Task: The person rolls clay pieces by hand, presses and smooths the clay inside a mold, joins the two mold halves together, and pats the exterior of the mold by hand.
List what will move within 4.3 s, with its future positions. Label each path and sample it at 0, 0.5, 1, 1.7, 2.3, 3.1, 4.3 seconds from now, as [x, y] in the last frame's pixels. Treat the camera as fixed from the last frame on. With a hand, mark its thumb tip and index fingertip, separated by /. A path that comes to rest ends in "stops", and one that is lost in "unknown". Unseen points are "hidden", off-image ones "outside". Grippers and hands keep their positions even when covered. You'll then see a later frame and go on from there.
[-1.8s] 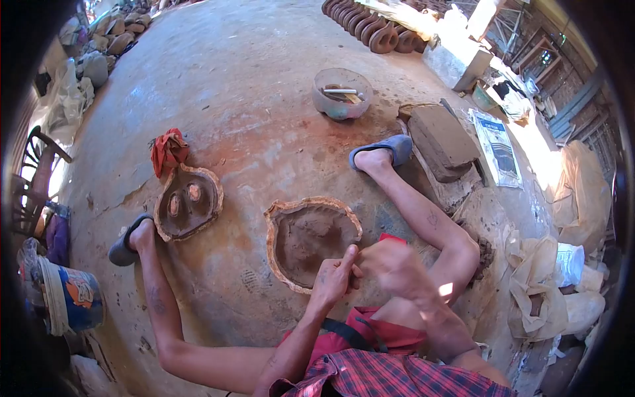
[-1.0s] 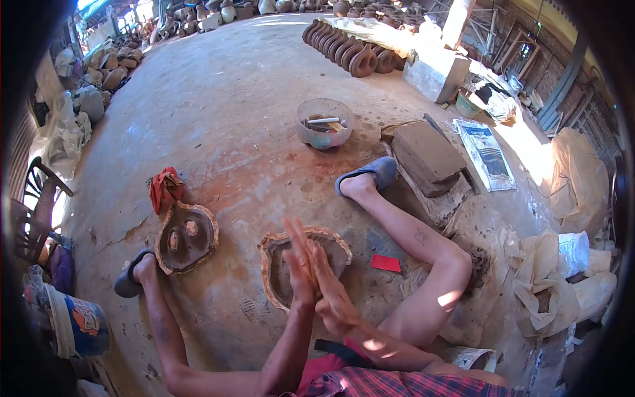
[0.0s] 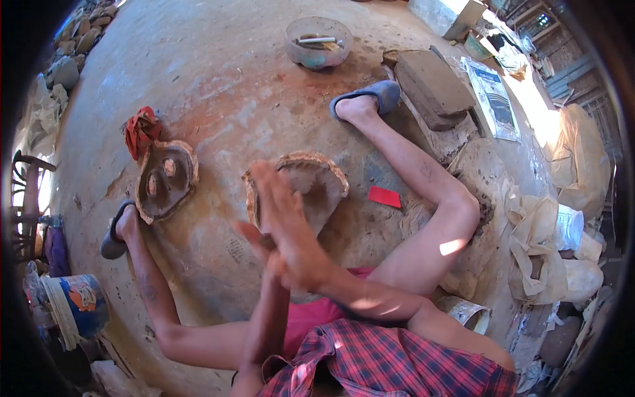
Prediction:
thick brown clay coil: [269, 241] [284, 216] [298, 193] [285, 199] [289, 200] [293, 202] [322, 174]
left hand: [225, 228]/[258, 174] [246, 205]/[289, 163] [256, 201]/[291, 163] [250, 192]/[271, 161] [272, 203]/[287, 167] [283, 178]/[272, 157] [314, 170]/[299, 152]
right hand: [268, 221]/[282, 156] [260, 214]/[304, 162] [296, 179]/[327, 139] [324, 200]/[325, 178] [269, 218]/[288, 170] [316, 220]/[318, 203] [325, 189]/[341, 181]

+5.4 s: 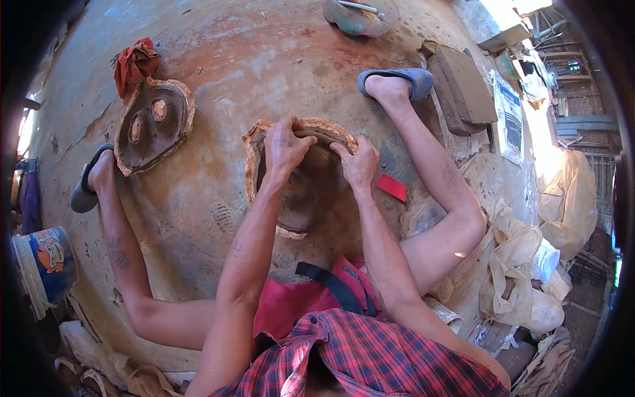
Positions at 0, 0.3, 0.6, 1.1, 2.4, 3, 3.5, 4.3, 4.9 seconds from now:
thick brown clay coil: [319, 136] [316, 137] [313, 137] [307, 136] [290, 136] hidden hidden hidden hidden
left hand: [313, 138]/[300, 129] [309, 140]/[297, 130] [305, 140]/[293, 130] [295, 140]/[287, 130] [247, 173]/[242, 167] [235, 172]/[234, 164] [238, 170]/[235, 164] [239, 169]/[245, 171] [240, 170]/[246, 172]
right hand: [332, 146]/[350, 142] [327, 146]/[344, 139] [324, 140]/[340, 130] [311, 136]/[333, 127] [288, 146]/[309, 124] [267, 149]/[294, 126] [259, 140]/[295, 121] [282, 142]/[303, 119] [304, 136]/[331, 124]

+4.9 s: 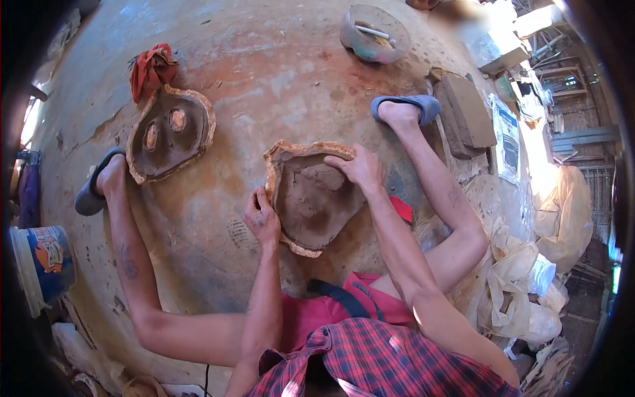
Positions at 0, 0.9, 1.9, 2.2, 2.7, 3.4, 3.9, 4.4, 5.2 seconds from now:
clay-lined mold half: [317, 197] [318, 197] [319, 197] [319, 193] [307, 196] [315, 200] [314, 201] [298, 194] [296, 196]
red plastic scraper card: [402, 209] [402, 209] [402, 209] [402, 209] [402, 209] [402, 209] [402, 209] [395, 204] [322, 172]
left hand: [260, 188]/[264, 190] [260, 189]/[265, 195] [267, 201]/[266, 196] [258, 195]/[256, 186] [278, 154]/[283, 151] [268, 177]/[266, 162] [257, 198]/[252, 185] [258, 162]/[254, 143] [319, 218]/[296, 164]
right hand: [323, 158]/[348, 148] [348, 171]/[366, 175] [354, 190]/[373, 190] [369, 186]/[390, 165] [360, 171]/[326, 166] [360, 254]/[350, 218] [345, 253]/[349, 211] [395, 211]/[399, 195] [333, 169]/[326, 161]

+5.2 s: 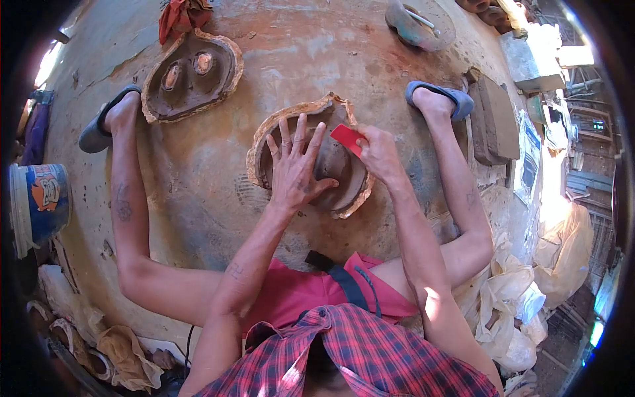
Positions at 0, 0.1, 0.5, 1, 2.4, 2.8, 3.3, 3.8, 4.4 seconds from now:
red plastic scraper card: [347, 139] [346, 139] [346, 146] [350, 188] [308, 167] [399, 142] [392, 165] [382, 196] [382, 196]
brown clay scrap coil: hidden hidden hidden [337, 174] [293, 153] [251, 124] [302, 227] [320, 214] hidden
left hand: [334, 187]/[322, 124] [335, 185]/[322, 123] [335, 184]/[322, 124] [326, 181]/[330, 131] [289, 163]/[282, 127] [272, 140]/[263, 114] [299, 199]/[322, 202] [302, 185]/[310, 164] [389, 212]/[380, 131]
right hand: [359, 139]/[353, 130] [357, 140]/[350, 129] [358, 147]/[348, 136] [355, 175]/[344, 165] [313, 160]/[303, 149] [404, 140]/[404, 133] [380, 178]/[384, 163] [368, 184]/[386, 155] [418, 240]/[409, 132]

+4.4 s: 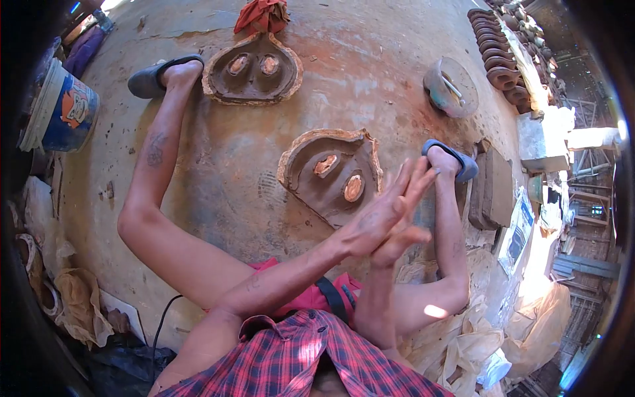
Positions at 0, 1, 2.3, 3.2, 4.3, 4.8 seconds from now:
brown clay scrap coil: hidden hidden [361, 179] [395, 152] [341, 159] [336, 161]
left hand: [404, 207]/[404, 160] [390, 206]/[409, 163] [333, 156]/[376, 147] [305, 120]/[303, 107] [293, 155]/[296, 147] [290, 166]/[290, 157]
right hand: [420, 234]/[424, 166] [419, 207]/[423, 154] [390, 175]/[406, 150] [390, 156]/[388, 145] [342, 163]/[333, 154] [339, 167]/[336, 159]

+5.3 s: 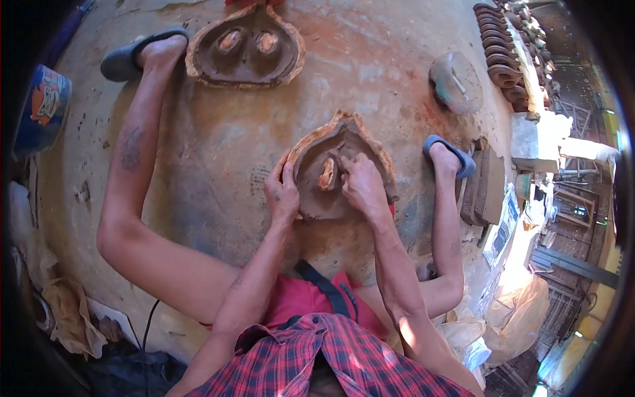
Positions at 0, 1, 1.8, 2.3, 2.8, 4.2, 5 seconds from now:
brown clay scrap coil: [338, 161] [338, 173] [335, 184] [332, 192] [328, 190] [318, 166] [317, 178]
left hand: [286, 161]/[287, 151] [287, 163]/[287, 152] [288, 163]/[287, 150] [330, 224]/[319, 209] [309, 210]/[310, 197] [305, 163]/[318, 151] [315, 207]/[301, 159]
right hand: [346, 173]/[345, 161] [336, 199]/[340, 183] [322, 205]/[337, 186] [343, 192]/[356, 158] [326, 201]/[343, 154] [313, 178]/[348, 157] [315, 156]/[320, 147]

